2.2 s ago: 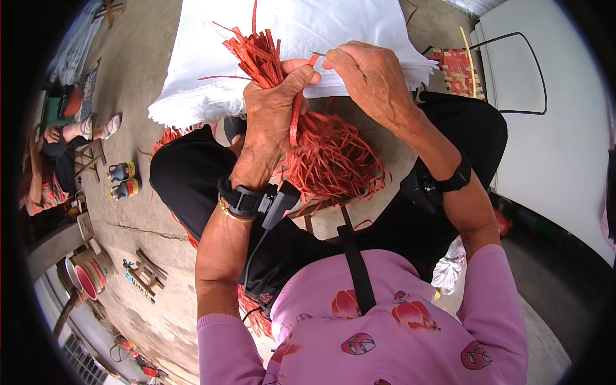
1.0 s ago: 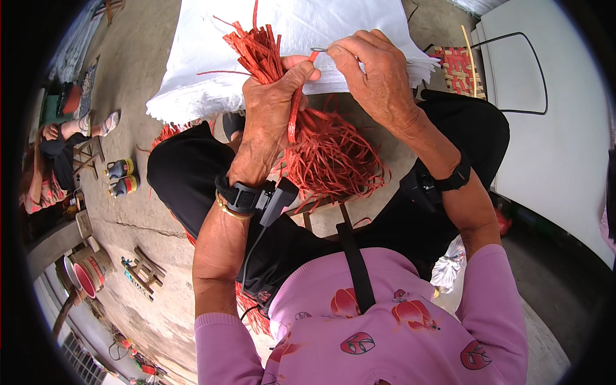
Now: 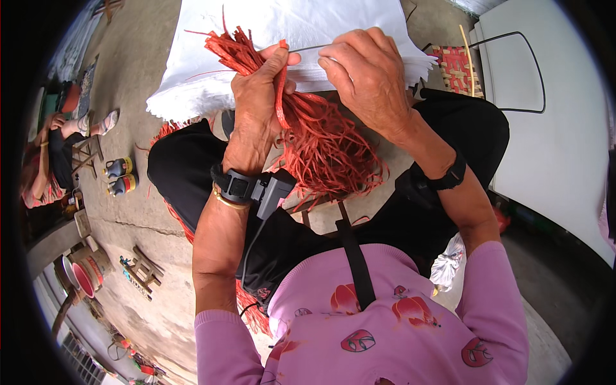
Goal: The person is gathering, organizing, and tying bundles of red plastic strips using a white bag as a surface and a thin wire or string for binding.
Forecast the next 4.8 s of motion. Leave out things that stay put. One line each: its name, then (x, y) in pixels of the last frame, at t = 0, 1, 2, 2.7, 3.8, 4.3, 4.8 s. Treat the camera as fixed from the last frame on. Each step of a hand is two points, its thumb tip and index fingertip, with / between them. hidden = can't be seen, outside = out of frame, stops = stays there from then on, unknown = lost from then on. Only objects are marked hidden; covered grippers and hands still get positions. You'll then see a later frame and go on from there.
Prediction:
bundle of red plastic strips: (316, 130) (320, 133) (332, 137) (325, 135) (328, 135) stops
long metal needle: (316, 47) (390, 52) (380, 49) (379, 47) (374, 31) (398, 50) (398, 18)
single red plastic strip: (280, 101) (388, 105) (384, 100) (384, 102) (401, 108) (397, 112) (396, 105)
white woven bag: (303, 19) (303, 19) outside (313, 1) outside outside outside
left hand: (282, 51)/(287, 49) (329, 54)/(322, 49) (342, 51)/(329, 50) (338, 55)/(327, 55) (338, 39)/(326, 35) (333, 38)/(324, 32) (330, 35)/(318, 33)
right hand: (328, 59)/(331, 55) (404, 49)/(422, 48) (396, 46)/(406, 45) (392, 45)/(408, 45) (396, 34)/(416, 42) (409, 52)/(427, 62) (399, 38)/(425, 30)

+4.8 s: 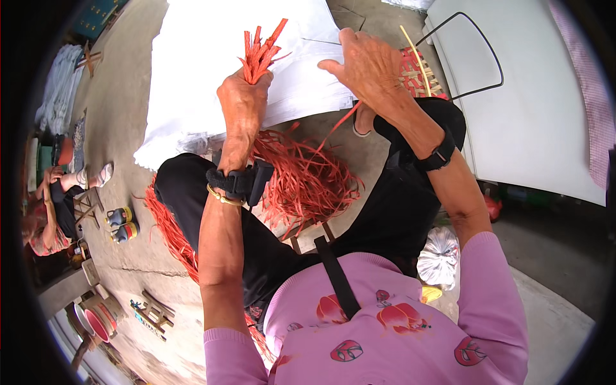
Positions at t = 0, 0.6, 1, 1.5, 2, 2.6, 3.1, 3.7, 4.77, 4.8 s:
bundle of red plastic strips: (292, 164) (302, 164) (295, 147) (292, 147) (299, 156) (294, 170) (289, 175) (274, 171) (261, 182) (260, 182)
long metal needle: (325, 41) (314, 43) (264, 48) (267, 50) (279, 63) (283, 55) (277, 75) (242, 73) (217, 92) (219, 92)
single red plastic strip: (342, 121) (340, 127) (328, 139) (327, 116) (335, 118) (340, 122) (327, 118) (321, 127) (294, 129) (294, 129)
white woven bag: (274, 38) (288, 21) (269, 26) (252, 38) (258, 39) (264, 39) (260, 41) (231, 46) (223, 52) (223, 52)
left hand: (270, 75)/(261, 74) (274, 57)/(272, 55) (247, 56)/(253, 63) (253, 71)/(247, 83) (263, 70)/(253, 68) (265, 90)/(252, 79) (231, 90)/(225, 89) (221, 102)/(210, 94) (183, 117)/(179, 117) (183, 116)/(179, 116)
right hand: (330, 59)/(352, 45) (322, 52)/(326, 43) (280, 70)/(280, 59) (283, 57)/(300, 64) (292, 60)/(319, 67) (301, 53)/(320, 65) (291, 69)/(323, 70) (251, 64)/(279, 84) (229, 85)/(267, 87) (229, 86)/(268, 86)

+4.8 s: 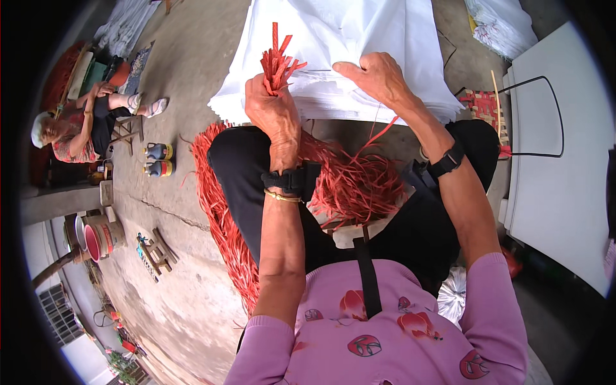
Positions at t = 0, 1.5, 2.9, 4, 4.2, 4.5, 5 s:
bundle of red plastic strips: (335, 168) (355, 171) (352, 169) (349, 162) (352, 169) stops
long metal needle: (322, 69) (312, 59) (312, 42) (313, 54) (316, 55) stops
white woven bag: (337, 34) (334, 24) (354, 25) (353, 30) (354, 27) (349, 26) (342, 29)
left hand: (279, 78)/(275, 76) (335, 84)/(330, 67) (322, 68)/(304, 56) (331, 77)/(314, 66) (337, 88)/(323, 73) (311, 80)/(305, 70) (297, 75)/(293, 73)
right hand: (336, 68)/(370, 82) (334, 50)/(343, 78) (328, 45)/(347, 66) (323, 57)/(353, 75) (324, 59)/(355, 75) (330, 54)/(358, 71) (334, 57)/(360, 73)

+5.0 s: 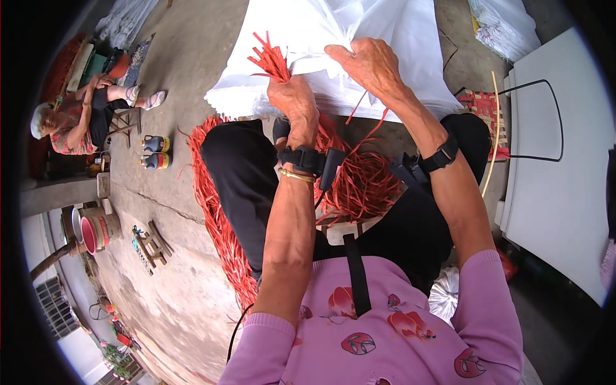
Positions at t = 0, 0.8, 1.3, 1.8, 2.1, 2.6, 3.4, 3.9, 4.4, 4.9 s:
bundle of red plastic strips: (348, 166) (351, 169) (346, 153) (329, 157) (329, 149) (363, 162) (334, 159) (327, 148) (325, 172) (323, 146)
long metal needle: (317, 52) (316, 55) hidden hidden hidden hidden hidden hidden hidden (331, 63)
single red plastic strip: (375, 128) (371, 125) (368, 126) (372, 128) (370, 124) (384, 116) (387, 118) (379, 115) (355, 120) (341, 99)
white woven bag: (342, 24) (341, 27) (340, 32) (330, 39) (337, 37) (346, 31) (345, 29) (338, 40) (340, 43) (339, 20)
left hand: (295, 69)/(291, 68) (306, 68)/(301, 67) (290, 75)/(287, 66) (285, 69)/(282, 62) (318, 59)/(316, 55) (349, 80)/(340, 80) (301, 69)/(297, 61) (318, 52)/(320, 48) (333, 32)/(337, 25) (321, 33)/(321, 33)
right hand: (332, 52)/(358, 69) (330, 54)/(359, 70) (333, 62)/(358, 71) (333, 68)/(357, 69) (329, 61)/(353, 68) (335, 51)/(357, 63) (352, 60)/(382, 56) (347, 55)/(370, 53) (343, 34)/(347, 27) (336, 52)/(333, 61)

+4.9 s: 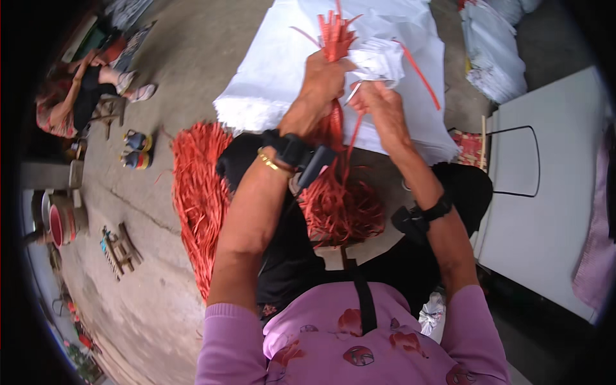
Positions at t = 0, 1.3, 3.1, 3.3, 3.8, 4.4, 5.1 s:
bundle of red plastic strips: (332, 173) (333, 163) (320, 157) (312, 154) (295, 153) (320, 161) (326, 153)
long metal needle: (353, 93) (362, 108) (448, 284) (442, 277) hidden hidden hidden
single red plastic strip: (356, 130) (376, 100) (399, 192) (364, 171) (331, 218) (371, 168) (393, 30)
white woven bag: (371, 53) (375, 52) (360, 60) (355, 51) (347, 61) (344, 39) outside
thin bamboo stick: (483, 149) (483, 149) (483, 149) (483, 149) (470, 206) (524, 208) (477, 30)
left hand: (350, 62)/(350, 62) (338, 70)/(339, 72) (269, 67)/(274, 58) (259, 65)/(265, 52) (250, 73)/(257, 57) (277, 47)/(279, 51) (313, 53)/(310, 54)
right hand: (362, 84)/(353, 91) (365, 122)/(370, 129) (451, 286)/(442, 287) (436, 273)/(433, 275) (429, 259)/(433, 260) (467, 311)/(467, 310) (490, 69)/(493, 73)

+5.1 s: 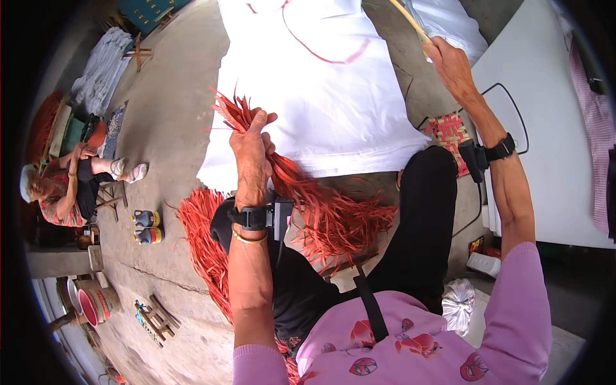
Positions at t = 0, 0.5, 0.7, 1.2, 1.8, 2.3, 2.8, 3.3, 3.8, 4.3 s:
bundle of red plastic strips: (303, 193) (322, 200) (325, 201) (319, 199) (314, 206) (325, 201) (309, 195) (315, 199) (323, 201) (324, 203)
long metal needle: hidden (485, 204) (507, 164) (339, 144) (330, 148) (353, 121) (349, 124) (346, 128) (336, 138) (335, 142)
thin bamboo stick: (406, 14) (462, 142) (434, 111) stops
single red plastic strip: hidden hidden hidden hidden (330, 176) (347, 156) (309, 167) (309, 173) (316, 181) (316, 181)
left hand: (261, 109)/(260, 110) (280, 107)/(290, 107) (284, 107)/(295, 108) (275, 111)/(286, 110) (274, 111)/(284, 111) (305, 122)/(309, 125) (270, 115)/(277, 112) (312, 134)/(313, 138) (332, 146)/(329, 146) (335, 150)/(332, 149)
right hand: (429, 49)/(435, 51) (481, 202)/(484, 205) (496, 169)/(496, 172) (329, 166)/(330, 158) (329, 166)/(335, 167) (342, 132)/(343, 140) (326, 177)/(330, 186) (350, 137)/(349, 144) (348, 145)/(350, 144) (347, 149)/(345, 148)

